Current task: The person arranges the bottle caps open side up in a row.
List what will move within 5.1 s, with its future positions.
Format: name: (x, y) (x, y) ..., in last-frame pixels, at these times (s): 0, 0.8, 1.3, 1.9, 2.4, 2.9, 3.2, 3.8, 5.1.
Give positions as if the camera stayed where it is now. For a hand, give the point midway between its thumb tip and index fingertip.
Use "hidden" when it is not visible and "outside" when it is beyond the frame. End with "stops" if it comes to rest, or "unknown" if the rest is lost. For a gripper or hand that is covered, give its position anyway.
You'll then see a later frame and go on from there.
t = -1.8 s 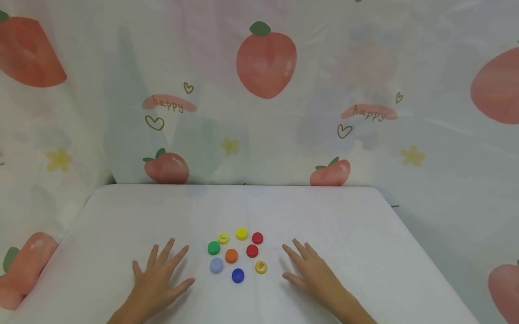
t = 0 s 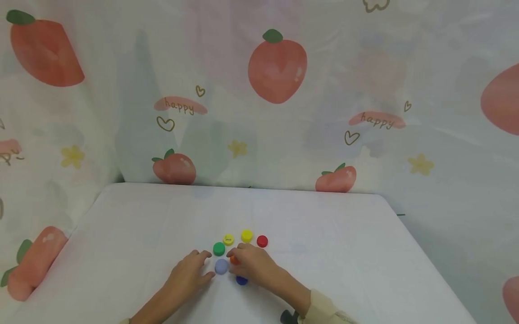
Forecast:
light blue bottle cap: (221, 266) (222, 266) (221, 265) (219, 264) (218, 255) (213, 252) (209, 258) (203, 275) (185, 299)
left hand: (223, 266) (226, 267) (228, 269) (230, 265) (227, 255) (219, 249) (216, 256) (212, 273) (196, 300)
right hand: (239, 264) (233, 267) (234, 266) (229, 266) (229, 257) (223, 254) (219, 254) (216, 277) (200, 298)

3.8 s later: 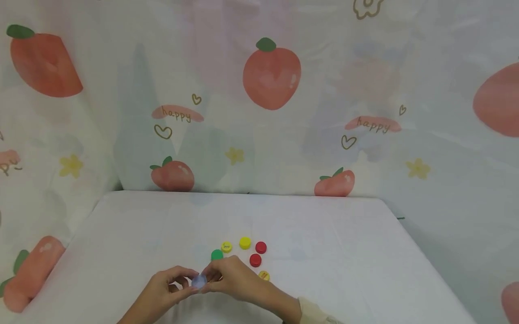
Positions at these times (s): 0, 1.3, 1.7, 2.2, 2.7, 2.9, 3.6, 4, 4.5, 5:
light blue bottle cap: (199, 282) (181, 307) stops
left hand: (208, 280) (192, 308) (190, 309) (190, 309) (184, 306) (189, 295) (207, 260) (213, 256) (218, 253) (221, 257)
right hand: (212, 284) (197, 306) (196, 306) (195, 307) (215, 301) (235, 288) (243, 257) (235, 253) (232, 253) (231, 254)

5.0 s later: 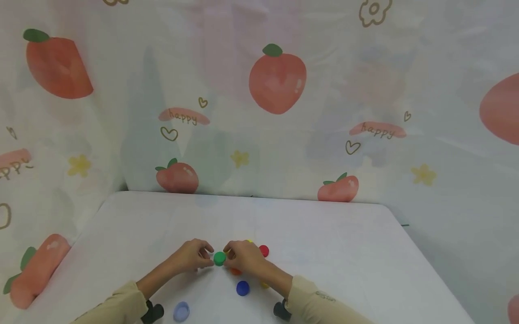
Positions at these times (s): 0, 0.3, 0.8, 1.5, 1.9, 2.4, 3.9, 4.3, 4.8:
green bottle cap: (220, 258) (220, 258) (220, 258) (221, 251) (220, 251) (225, 245) (208, 285) (202, 298) (200, 307)
left hand: (223, 259) (225, 260) (226, 262) (229, 249) (230, 245) (232, 243) (218, 286) (212, 299) (210, 308)
right hand: (233, 256) (232, 257) (232, 260) (232, 253) (231, 250) (235, 247) (219, 286) (215, 298) (213, 305)

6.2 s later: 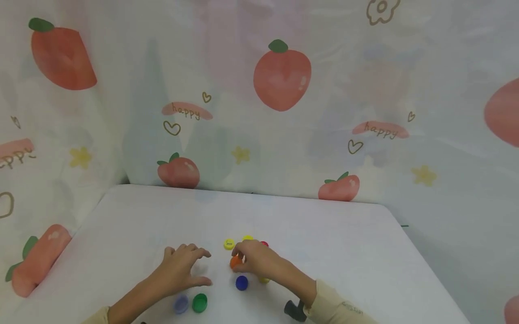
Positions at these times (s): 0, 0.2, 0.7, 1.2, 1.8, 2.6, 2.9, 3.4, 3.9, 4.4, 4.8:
orange bottle cap: (236, 263) (236, 263) (236, 263) (237, 264) (236, 262) (234, 247) (239, 244) (242, 252) (240, 264) (233, 282) (226, 296)
left hand: (221, 270) (230, 266) (237, 262) (240, 264) (241, 264) (243, 248) (246, 244) (248, 255) (249, 262) (241, 282) (233, 295)
right hand: (243, 264) (248, 257) (251, 261) (249, 264) (247, 263) (243, 248) (248, 246) (251, 252) (250, 265) (244, 283) (237, 294)

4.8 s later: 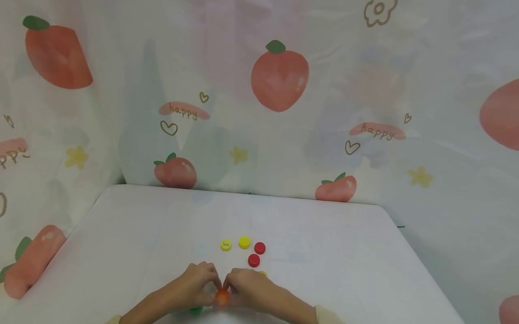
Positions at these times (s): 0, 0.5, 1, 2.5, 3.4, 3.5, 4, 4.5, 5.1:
orange bottle cap: (222, 297) (218, 305) stops
dark blue bottle cap: hidden hidden hidden (239, 282) (239, 239) (240, 236) (244, 247) (245, 264) (244, 285)
left hand: (230, 296) (228, 303) (227, 304) (246, 284) (252, 240) (252, 238) (253, 243) (254, 261) (253, 282)
right hand: (233, 295) (230, 303) (231, 305) (249, 283) (252, 240) (253, 238) (257, 246) (257, 263) (254, 285)

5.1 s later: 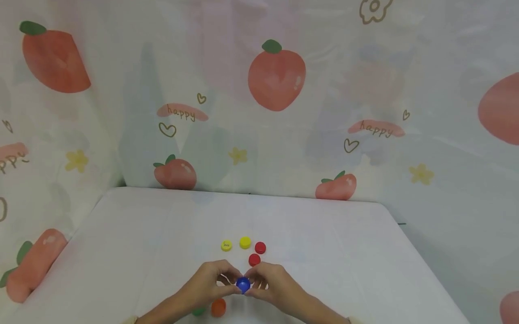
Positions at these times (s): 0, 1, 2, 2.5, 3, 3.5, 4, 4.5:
dark blue bottle cap: (243, 285) (236, 305) stops
pale yellow bottle cap with dark print: (226, 246) (226, 246) (226, 246) (226, 246) (226, 246) (225, 245) (226, 244) (231, 233)
left hand: (252, 282) (247, 298) (242, 289) (230, 249) (228, 244) (231, 246) (233, 242) (241, 231)
right hand: (253, 285) (247, 306) (252, 298) (250, 250) (245, 241) (238, 244) (238, 244) (241, 231)

